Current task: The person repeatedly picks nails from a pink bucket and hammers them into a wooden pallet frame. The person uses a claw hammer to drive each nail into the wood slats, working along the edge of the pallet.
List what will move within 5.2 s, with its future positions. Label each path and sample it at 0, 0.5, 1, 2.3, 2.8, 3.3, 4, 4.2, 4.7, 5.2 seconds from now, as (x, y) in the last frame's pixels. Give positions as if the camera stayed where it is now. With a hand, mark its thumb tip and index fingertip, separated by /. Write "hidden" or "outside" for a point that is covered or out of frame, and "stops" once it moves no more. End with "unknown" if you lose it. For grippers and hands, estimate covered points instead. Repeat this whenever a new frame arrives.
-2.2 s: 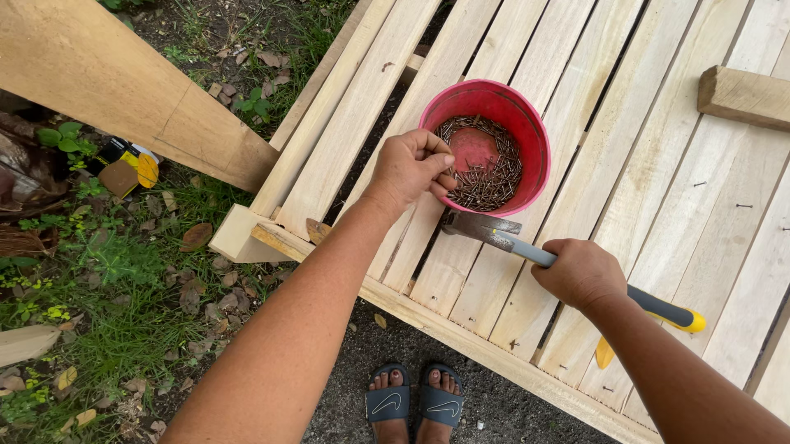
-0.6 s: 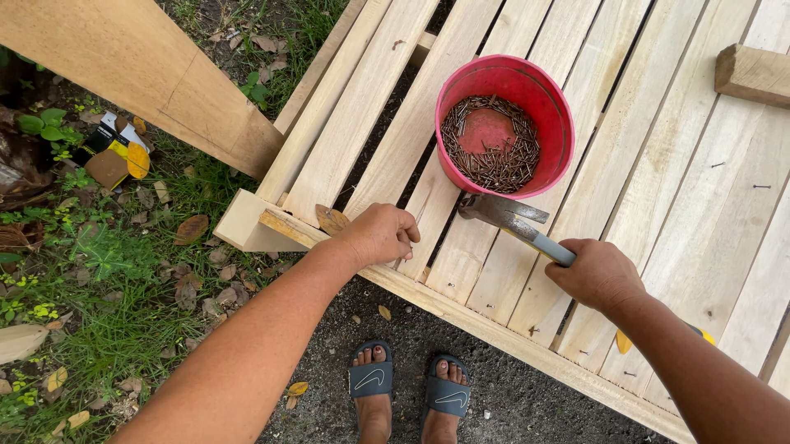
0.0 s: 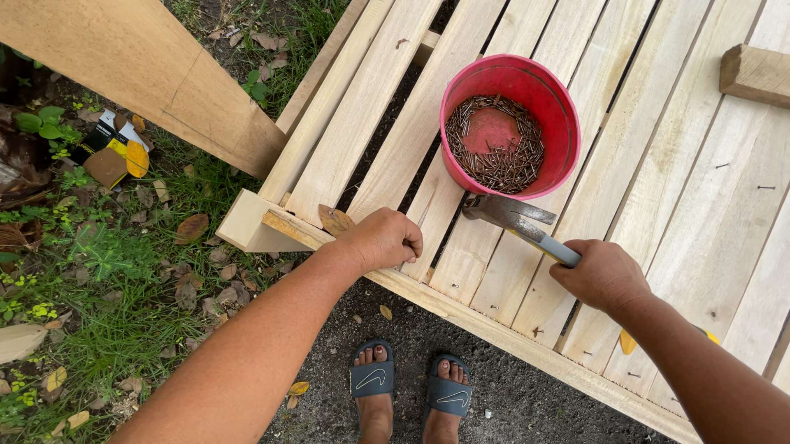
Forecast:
claw hammer with grey and yellow handle: (563, 253) (556, 269) (537, 273) (533, 268) (516, 265) (517, 264) (552, 242) (551, 247) (554, 251) (543, 242)
left hand: (413, 261)/(415, 258) (404, 268)/(410, 264) (407, 268)/(411, 263) (395, 233)/(420, 228) (396, 227)/(412, 230) (397, 228)/(412, 232) (482, 142)/(497, 144) (507, 172)/(533, 169) (506, 186)/(521, 178) (505, 159)/(506, 156)
right hand: (555, 271)/(560, 262) (551, 282)/(555, 278) (530, 286)/(533, 275) (531, 290)/(532, 281) (514, 288)/(517, 274) (510, 289)/(514, 278) (548, 255)/(549, 245) (548, 256)/(549, 251) (545, 257)/(549, 256) (541, 252)/(544, 254)

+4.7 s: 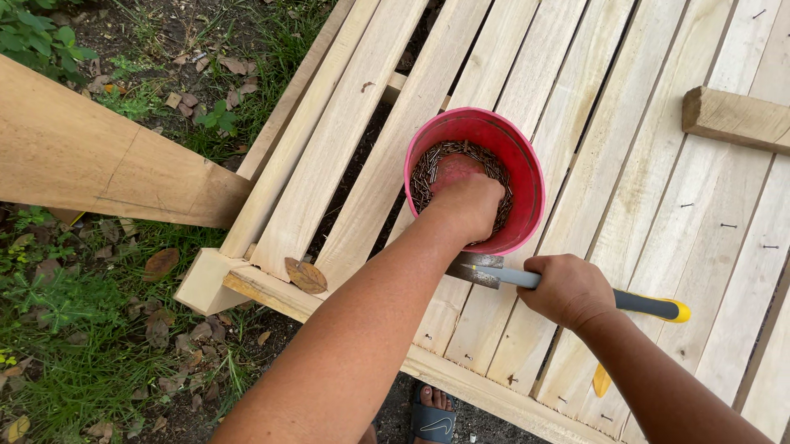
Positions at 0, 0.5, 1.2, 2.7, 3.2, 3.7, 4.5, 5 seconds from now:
claw hammer with grey and yellow handle: (531, 280) (520, 272) (519, 264) (531, 268) (508, 270) stops
left hand: (481, 217)/(496, 208) (478, 192)/(479, 189) (464, 186)/(472, 170) (338, 245)/(340, 243) (326, 255)/(330, 253) (324, 253)/(331, 244) (326, 249)/(335, 243) (338, 270)/(341, 266)
right hand: (522, 287)/(526, 285) (517, 283)/(521, 283) (518, 277)/(520, 278) (526, 288)/(528, 273) (500, 290)/(504, 275) (501, 290)/(506, 271) (503, 291)/(509, 272) (506, 288)/(513, 269)

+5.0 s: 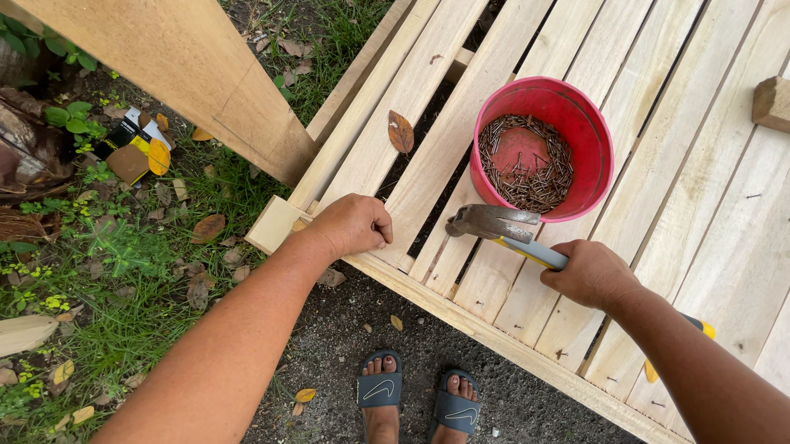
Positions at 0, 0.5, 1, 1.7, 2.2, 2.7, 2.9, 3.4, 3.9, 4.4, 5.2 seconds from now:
claw hammer with grey and yellow handle: (554, 259) (557, 259) (538, 272) (496, 270) (504, 260) (496, 251) (483, 267) (480, 266) (490, 260) (486, 266) (545, 261)
left hand: (382, 244)/(385, 240) (388, 244)/(392, 242) (381, 253)/(387, 247) (386, 254)/(384, 244) (376, 218)/(390, 213) (368, 210)/(384, 204) (367, 207)/(387, 206) (381, 199)/(373, 208) (380, 196)/(376, 205) (381, 198)/(373, 211) (395, 184)/(397, 191)
right hand: (547, 277)/(553, 261) (547, 279)/(554, 264) (526, 290)/(531, 281) (493, 286)/(495, 277) (496, 281)/(502, 273) (485, 279)/(492, 272) (480, 285)/(485, 275) (479, 286)/(483, 278) (484, 285)/(488, 278) (480, 288)/(485, 281) (542, 271)/(542, 268)

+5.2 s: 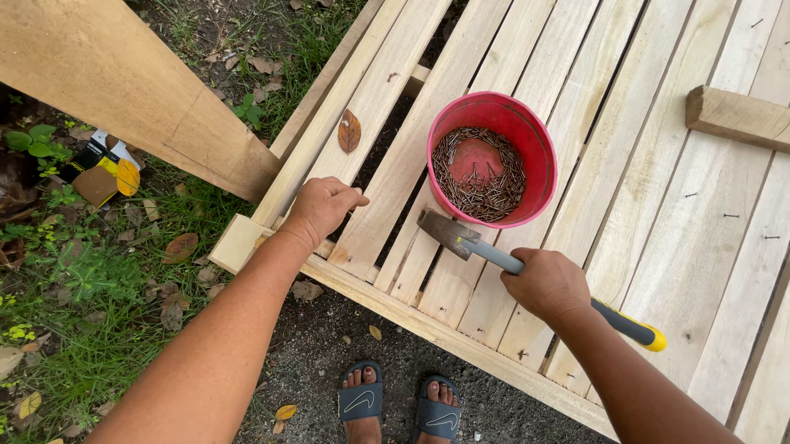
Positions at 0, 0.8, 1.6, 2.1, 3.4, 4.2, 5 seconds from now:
claw hammer with grey and yellow handle: (511, 264) (522, 270) (526, 264) (529, 261) (466, 269) (439, 264) (442, 270)
left hand: (363, 196)/(366, 202) (474, 198)/(485, 198) (490, 159)/(491, 157) (484, 163)/(485, 158) (326, 213)/(327, 205) (314, 234)/(324, 230) (317, 235)/(323, 233)
right hand: (509, 274)/(509, 270) (517, 273)/(520, 275) (522, 271)/(524, 269) (523, 271)/(525, 266) (460, 281)/(465, 275) (430, 282)/(437, 273) (433, 285)/(441, 277)

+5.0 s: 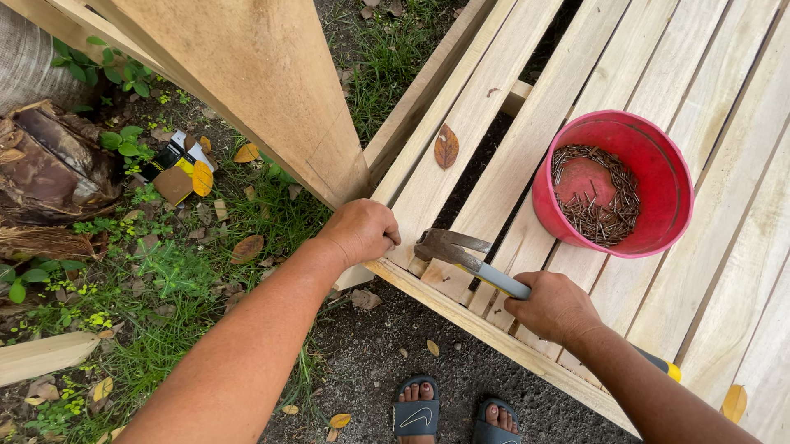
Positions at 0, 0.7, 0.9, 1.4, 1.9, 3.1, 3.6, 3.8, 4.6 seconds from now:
left hand: (390, 246)/(396, 245) (387, 253)/(392, 248) (389, 254)/(390, 248) (387, 252)/(388, 247) (379, 244)/(387, 246) (388, 246)/(390, 240) (395, 263)/(395, 259) (399, 255)/(402, 253) (393, 259)/(397, 256)
right hand: (509, 306)/(514, 298) (500, 310)/(509, 299) (491, 307)/(498, 297) (490, 310)/(496, 299) (507, 310)/(513, 300) (512, 302)/(520, 300) (524, 309)/(528, 307) (523, 310)/(526, 307) (513, 307)/(522, 298)

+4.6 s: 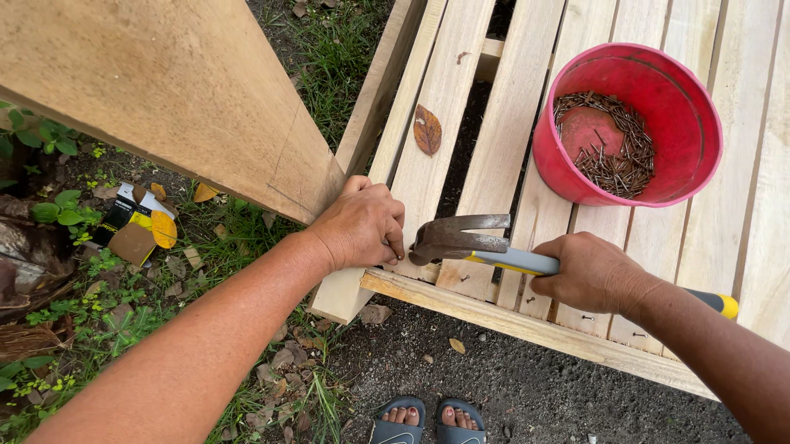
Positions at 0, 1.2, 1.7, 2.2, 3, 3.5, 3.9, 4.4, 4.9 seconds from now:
claw hammer with grey and yellow handle: (547, 265) (510, 273) (521, 270) (525, 268) (531, 274) (530, 254) (530, 254) (531, 247) (501, 252)
left hand: (393, 266)/(397, 261) (377, 215)/(401, 211) (383, 219)/(403, 209) (374, 217)/(400, 208) (367, 223)/(383, 223) (380, 235)/(382, 245) (385, 244)/(393, 244) (391, 236)/(400, 234) (395, 236)/(396, 230)
right hand: (533, 287)/(539, 274) (502, 297)/(506, 282) (517, 292)/(516, 282) (521, 290)/(517, 277) (529, 294)/(525, 287) (524, 274)/(525, 265) (522, 276)/(529, 268) (525, 269)/(530, 260) (505, 276)/(509, 265)

